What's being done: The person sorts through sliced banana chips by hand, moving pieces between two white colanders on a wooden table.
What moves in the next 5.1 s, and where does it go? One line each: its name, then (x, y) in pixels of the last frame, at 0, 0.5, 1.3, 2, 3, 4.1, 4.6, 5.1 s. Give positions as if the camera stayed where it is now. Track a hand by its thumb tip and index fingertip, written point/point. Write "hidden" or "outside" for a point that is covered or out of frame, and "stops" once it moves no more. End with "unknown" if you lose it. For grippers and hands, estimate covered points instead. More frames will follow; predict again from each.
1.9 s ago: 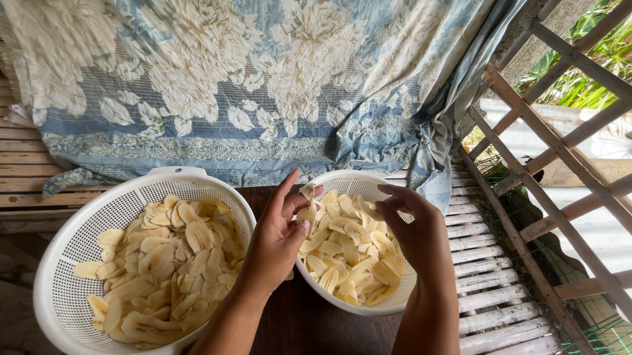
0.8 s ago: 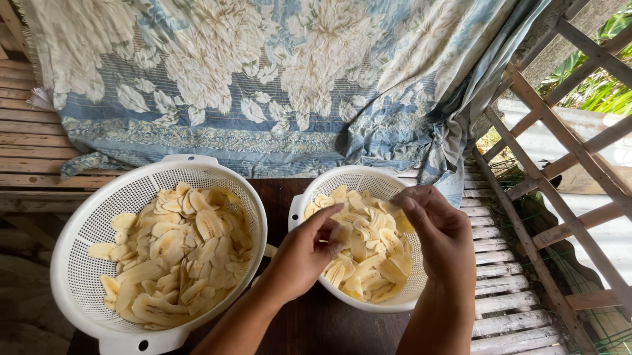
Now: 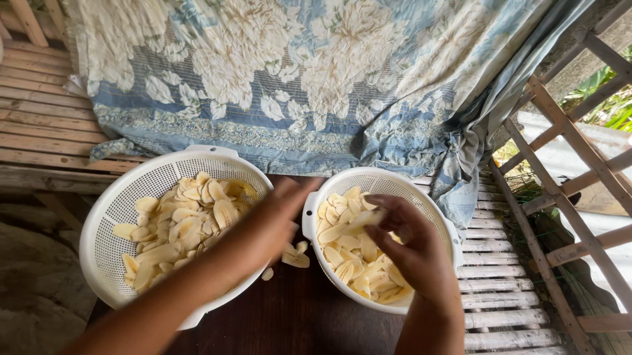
small stack of banana slices: hidden (199, 205) (191, 199) (351, 215) (339, 213) (347, 194) (344, 187) (352, 195)
left hand: (288, 234)/(314, 182) (184, 242)/(190, 218) (202, 210)/(199, 209) (349, 221)/(363, 206) (345, 222)/(357, 210) (330, 198)/(348, 182) (328, 195)/(344, 180) (334, 203)/(354, 183)
right hand: (369, 233)/(371, 202) (412, 224)/(413, 201) (380, 236)/(379, 211) (386, 222)/(384, 195) (358, 222)/(359, 202) (363, 221)/(367, 199) (388, 215)/(394, 191) (370, 216)/(384, 190)

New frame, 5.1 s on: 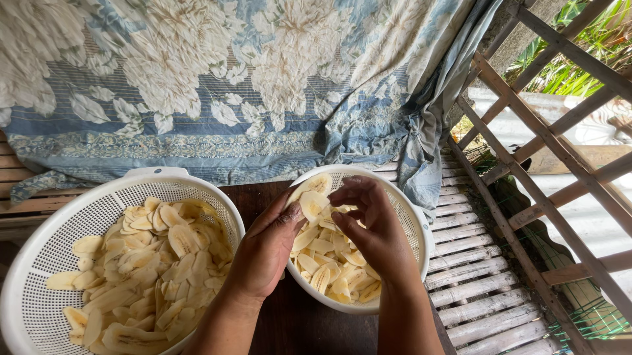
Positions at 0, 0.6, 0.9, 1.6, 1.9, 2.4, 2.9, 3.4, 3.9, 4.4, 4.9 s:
small stack of banana slices: (312, 197) (278, 183) (305, 211) hidden hidden hidden hidden hidden hidden hidden hidden
long banana slice: hidden hidden hidden hidden hidden (230, 198) (317, 223) (333, 215) (308, 229) (308, 229) hidden
handful of banana slices: hidden hidden hidden hidden hidden hidden hidden (185, 259) (210, 259) (184, 269) (128, 241)
left hand: (294, 208)/(313, 184) (275, 195)/(282, 176) (304, 221)/(309, 198) (158, 254)/(202, 233) (176, 248)/(197, 244) (206, 207)/(207, 210) (241, 231)/(254, 209) (190, 271)/(174, 250) (217, 280)/(201, 256) (202, 266)/(199, 262) (140, 246)/(136, 236)
right hand: (335, 215)/(345, 186) (339, 214)/(338, 183) (324, 223)/(326, 186) (340, 227)/(339, 196) (341, 226)/(340, 197) (309, 244)/(307, 212) (342, 226)/(337, 205) (366, 211)/(362, 190) (347, 222)/(342, 199) (338, 232)/(331, 205) (313, 248)/(306, 220)

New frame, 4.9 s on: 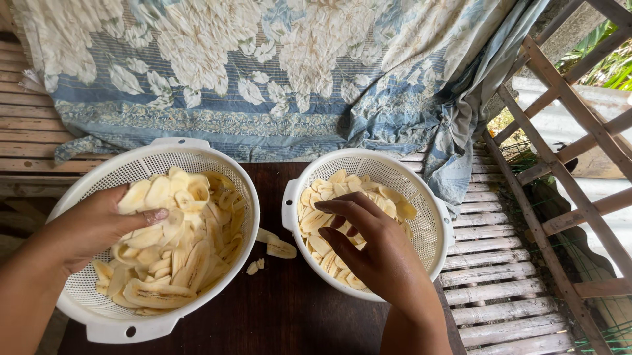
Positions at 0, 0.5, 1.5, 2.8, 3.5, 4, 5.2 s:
stuck-together long banana slices: hidden (188, 194) (312, 198) (322, 195) (345, 205) hidden hidden
large clump of banana slices: hidden hidden hidden hidden (143, 237) (169, 238) (119, 198)
left hand: (163, 215)/(161, 206) (188, 218)/(183, 193) (311, 192)/(322, 187) (307, 196)/(331, 183) (345, 231)/(344, 225) (170, 252)/(184, 203) (112, 185)/(128, 168)
right hand: (325, 236)/(320, 206) (328, 238)/(324, 209) (333, 226)/(334, 192) (349, 207)/(348, 197) (360, 205)/(364, 190) (365, 198)/(363, 184) (363, 203)/(361, 186)

